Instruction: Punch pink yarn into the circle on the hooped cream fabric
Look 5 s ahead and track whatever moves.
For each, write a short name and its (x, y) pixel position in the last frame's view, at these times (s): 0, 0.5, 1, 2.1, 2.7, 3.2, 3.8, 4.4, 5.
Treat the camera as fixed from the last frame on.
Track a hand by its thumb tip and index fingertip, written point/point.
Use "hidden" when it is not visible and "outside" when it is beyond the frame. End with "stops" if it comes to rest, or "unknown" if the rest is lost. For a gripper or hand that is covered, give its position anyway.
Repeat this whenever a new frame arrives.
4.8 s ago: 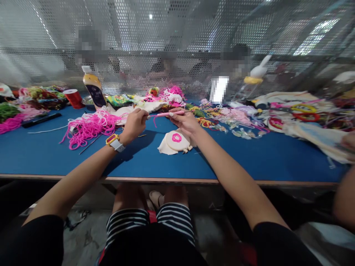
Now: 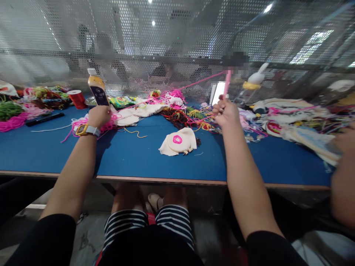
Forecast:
pink punch needle: (227, 85) (261, 111) (206, 90) (163, 114) (171, 114) (172, 115) (169, 127) (171, 108) (165, 112)
pink yarn strand: (172, 91) (157, 107) hidden (134, 121) (118, 111) (114, 111) (111, 110) (134, 131) (144, 118)
left hand: (112, 114)/(110, 110) (89, 103)/(85, 99) unknown
right hand: (222, 97)/(219, 100) (242, 101)/(239, 103) (206, 98)/(199, 102) (170, 117)/(169, 124) (179, 118)/(177, 124) (179, 119)/(179, 125) (180, 129)/(180, 134) (177, 117)/(176, 122) (170, 119)/(168, 123)

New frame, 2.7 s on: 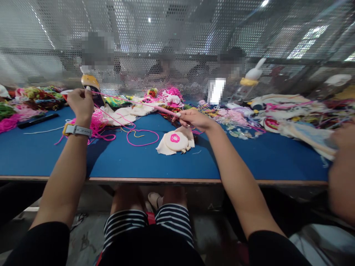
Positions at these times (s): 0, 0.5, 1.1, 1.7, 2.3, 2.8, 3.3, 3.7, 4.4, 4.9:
pink punch needle: (168, 112) (169, 113) (166, 126) (167, 106) (162, 111) (151, 121) (163, 114) (163, 113) (161, 116) (160, 118)
pink yarn strand: (114, 111) (109, 110) (106, 109) (131, 131) (140, 118) (133, 125) (136, 106) (130, 104) (119, 106) (114, 105)
left hand: (92, 90)/(90, 92) (81, 89)/(83, 94) (63, 88)/(68, 92) (95, 92)/(91, 85) (138, 99)/(147, 106) (141, 103)/(141, 109) (133, 102)/(132, 108) (119, 98)/(119, 101) (103, 97)/(100, 95) (93, 96)/(88, 92)
right hand: (176, 116)/(174, 122) (176, 117)/(176, 124) (177, 128)/(178, 132) (173, 115)/(173, 120) (167, 118)/(165, 121) (161, 134)/(159, 135) (166, 122)/(165, 124) (167, 123)/(167, 125) (169, 126)/(169, 127) (169, 128)/(168, 130)

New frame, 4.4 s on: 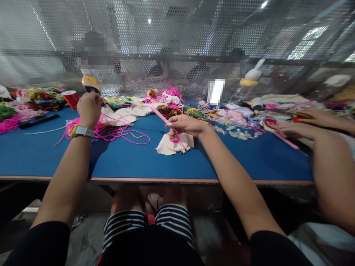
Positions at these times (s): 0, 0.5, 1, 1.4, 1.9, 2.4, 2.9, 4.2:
pink punch needle: (160, 116) (160, 118) (159, 120) (159, 119) (176, 100) (180, 99) (187, 95) (165, 108)
pink yarn strand: (119, 106) (114, 105) (114, 107) (113, 108) (142, 139) (155, 121) (156, 123) (159, 125)
left hand: (103, 97)/(100, 95) (93, 96)/(88, 93) (89, 99)/(84, 96) (87, 100)/(81, 96) (149, 111)/(147, 108) (170, 127)/(168, 128) (147, 120)/(148, 118) (164, 115)/(162, 120)
right hand: (168, 126)/(168, 128) (168, 128)/(168, 130) (168, 129)/(168, 131) (169, 130)/(170, 130) (169, 109)/(170, 112) (172, 106)/(171, 109) (177, 103)/(178, 106) (166, 110)/(167, 108)

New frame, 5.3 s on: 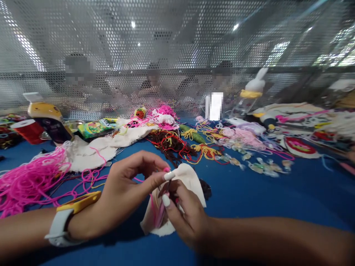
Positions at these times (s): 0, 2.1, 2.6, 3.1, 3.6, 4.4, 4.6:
pink punch needle: (160, 214) (161, 221) (161, 222) (161, 222) (155, 211) (151, 224) (153, 224)
pink yarn strand: (153, 201) hidden hidden (151, 209) (146, 181) (147, 194) (147, 193)
right hand: (165, 201)/(160, 195) (164, 201)/(161, 205) (164, 200)/(161, 205) (163, 201)/(160, 204) (158, 187)/(158, 188) (163, 172)/(156, 154) (162, 169)/(157, 164)

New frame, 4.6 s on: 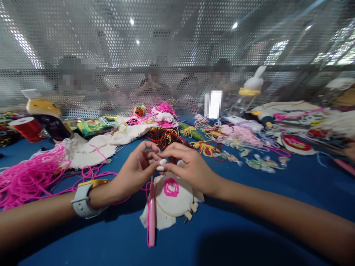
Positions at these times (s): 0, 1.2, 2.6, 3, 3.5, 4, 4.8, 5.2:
pink yarn strand: (147, 188) (148, 188) (148, 188) (148, 187) (147, 191) (148, 193) (138, 212) (143, 208)
left hand: (166, 160)/(158, 153) (169, 165)/(168, 165) (167, 160)/(164, 153) (168, 165)/(170, 161) (167, 169)/(168, 173) (169, 166)/(172, 168) (155, 161)/(156, 162) (158, 186)/(162, 187)
right hand: (161, 164)/(157, 160) (168, 156)/(178, 167) (167, 160)/(165, 163) (169, 159)/(171, 166) (165, 160)/(184, 175) (168, 160)/(164, 157) (146, 218)/(144, 199) (155, 206)/(149, 206)

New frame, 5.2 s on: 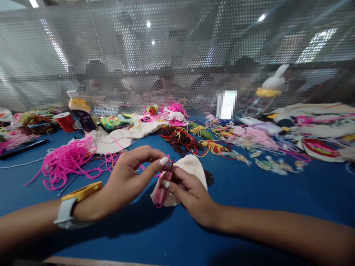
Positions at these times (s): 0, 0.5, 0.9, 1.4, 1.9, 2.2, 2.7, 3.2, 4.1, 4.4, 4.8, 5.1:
pink punch needle: (165, 186) (165, 190) (163, 195) (162, 197) (162, 198) (164, 196) (173, 203) (181, 187) (194, 201) (165, 183) (159, 193) (160, 193)
pink yarn strand: (155, 176) (157, 190) (157, 200) (157, 200) (156, 199) (154, 181) (164, 197) (171, 192) (170, 197) (159, 192) (162, 206) (163, 206)
left hand: (167, 162)/(170, 164) (167, 172)/(167, 159) (167, 177)/(166, 162) (167, 178)/(166, 163) (168, 175)/(165, 161) (165, 179)/(168, 165) (167, 176)/(167, 170) (166, 170)/(162, 160) (161, 171)/(168, 174) (161, 168)/(168, 167) (164, 162)/(165, 165) (165, 164)/(166, 168)
right hand: (164, 180)/(159, 182) (167, 185)/(163, 191) (168, 188)/(162, 192) (169, 190)/(163, 196) (169, 192)/(161, 196) (170, 191)/(163, 194) (169, 188)/(167, 161) (168, 178)/(163, 168) (170, 167)/(179, 183) (167, 165)/(164, 161) (166, 167)/(164, 159) (171, 164)/(168, 164)

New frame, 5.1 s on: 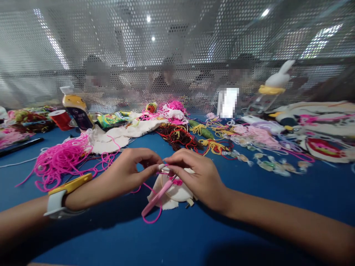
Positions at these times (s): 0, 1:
pink punch needle: (156, 197) (144, 210)
pink yarn strand: (159, 213) (147, 214)
left hand: (162, 166)/(164, 170) (162, 175)/(165, 178)
right hand: (169, 166)/(166, 166) (172, 170)/(172, 179)

